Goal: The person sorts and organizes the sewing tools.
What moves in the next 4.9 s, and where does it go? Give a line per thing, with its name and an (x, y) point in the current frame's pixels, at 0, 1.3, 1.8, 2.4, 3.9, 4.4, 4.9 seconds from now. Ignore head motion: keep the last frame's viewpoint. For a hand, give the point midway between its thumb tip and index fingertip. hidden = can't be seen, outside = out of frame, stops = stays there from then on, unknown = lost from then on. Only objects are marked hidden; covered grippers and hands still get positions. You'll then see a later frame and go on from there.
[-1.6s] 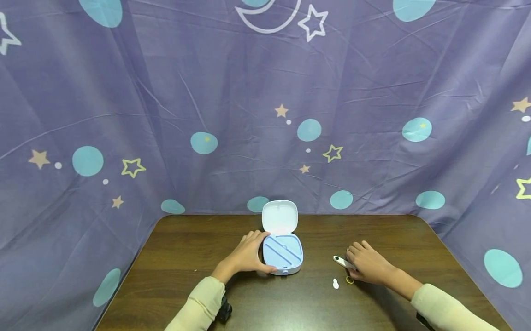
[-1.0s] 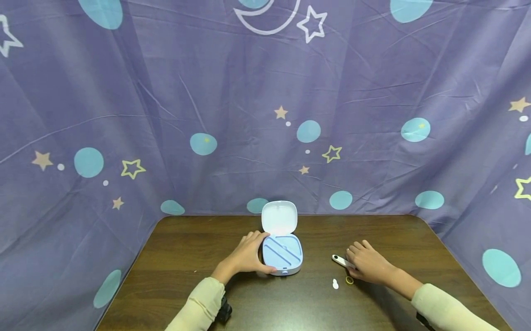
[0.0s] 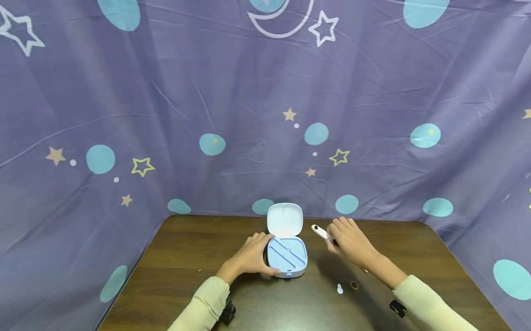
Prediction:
white and black thread snips: (325, 234) (284, 239) (283, 244) (283, 246) (288, 252) stops
right hand: (324, 237) (285, 241) (282, 247) (282, 249) (327, 232) (350, 247) (354, 259)

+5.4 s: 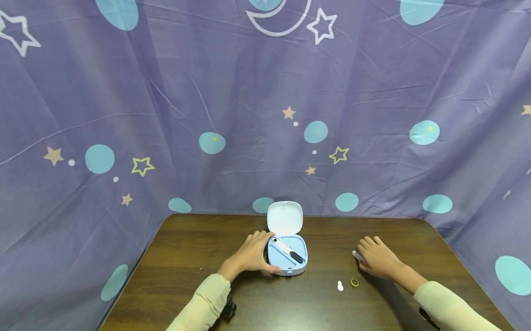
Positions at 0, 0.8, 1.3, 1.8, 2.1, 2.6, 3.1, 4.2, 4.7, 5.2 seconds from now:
small white seam ripper: (359, 257) (357, 257) (356, 252) (340, 234) (321, 230) (302, 231) (292, 235) (288, 239) (288, 239) (292, 241)
right hand: (354, 258) (354, 257) (354, 253) (339, 236) (320, 231) (300, 231) (290, 236) (285, 240) (284, 240) (288, 236)

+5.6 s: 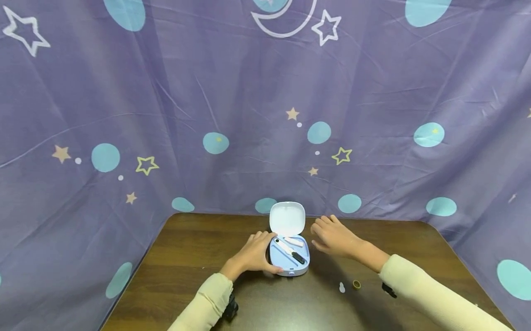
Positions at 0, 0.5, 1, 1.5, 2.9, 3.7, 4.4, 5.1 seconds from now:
gold thimble ring: (357, 284) (357, 284) (357, 284) (356, 281) hidden (338, 253) (313, 243) (303, 245)
right hand: (307, 239) (334, 262) (348, 280) (350, 281) (348, 277) (334, 253) (308, 243) (301, 247)

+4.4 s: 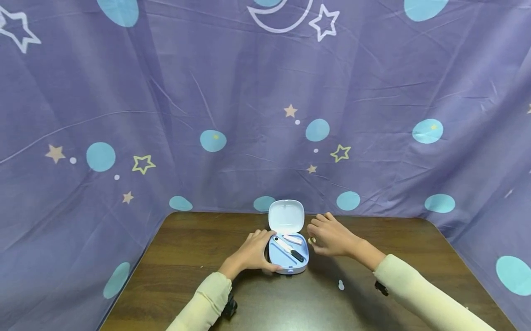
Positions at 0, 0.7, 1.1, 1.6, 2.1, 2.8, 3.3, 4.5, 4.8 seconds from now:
gold thimble ring: (312, 241) (302, 243) hidden hidden hidden (302, 247) stops
right hand: (307, 241) (299, 245) (298, 247) (298, 248) (299, 248) (304, 245) (329, 267) (337, 279) (334, 278)

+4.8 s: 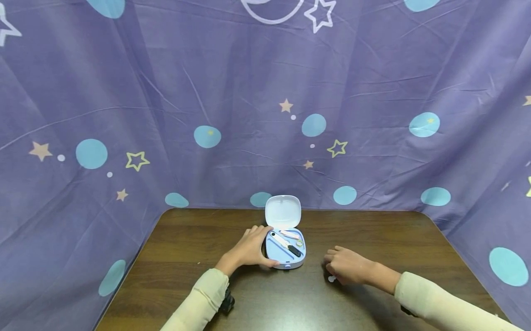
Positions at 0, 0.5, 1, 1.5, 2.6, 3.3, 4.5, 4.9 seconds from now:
white needle threader: (332, 279) (330, 277) (329, 276) (328, 275) (316, 237) (286, 234) (271, 249) (272, 250)
right hand: (330, 273) (331, 273) (327, 275) (326, 273) (313, 237) (284, 235) (269, 252) (270, 252)

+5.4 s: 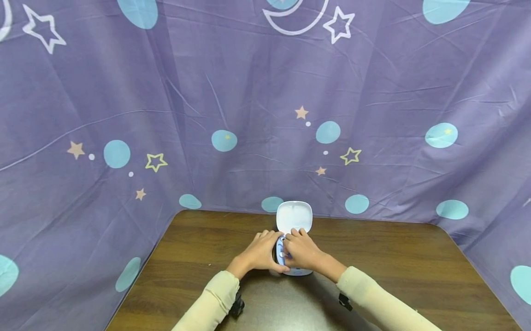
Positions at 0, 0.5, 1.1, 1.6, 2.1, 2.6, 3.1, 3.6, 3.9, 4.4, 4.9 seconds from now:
light blue sewing box with hinged lid: (295, 217) (295, 217) (295, 217) (295, 217) (295, 217) (296, 217) (297, 222) (302, 233) (300, 244) (299, 254) (299, 256)
left hand: (280, 251) (280, 251) (278, 237) (263, 210) (271, 215) (275, 216) (279, 218) (283, 229) (283, 240) (283, 252) (282, 255)
right hand: (281, 257) (281, 257) (284, 231) (313, 198) (307, 209) (303, 212) (304, 215) (304, 230) (303, 243) (301, 254) (301, 258)

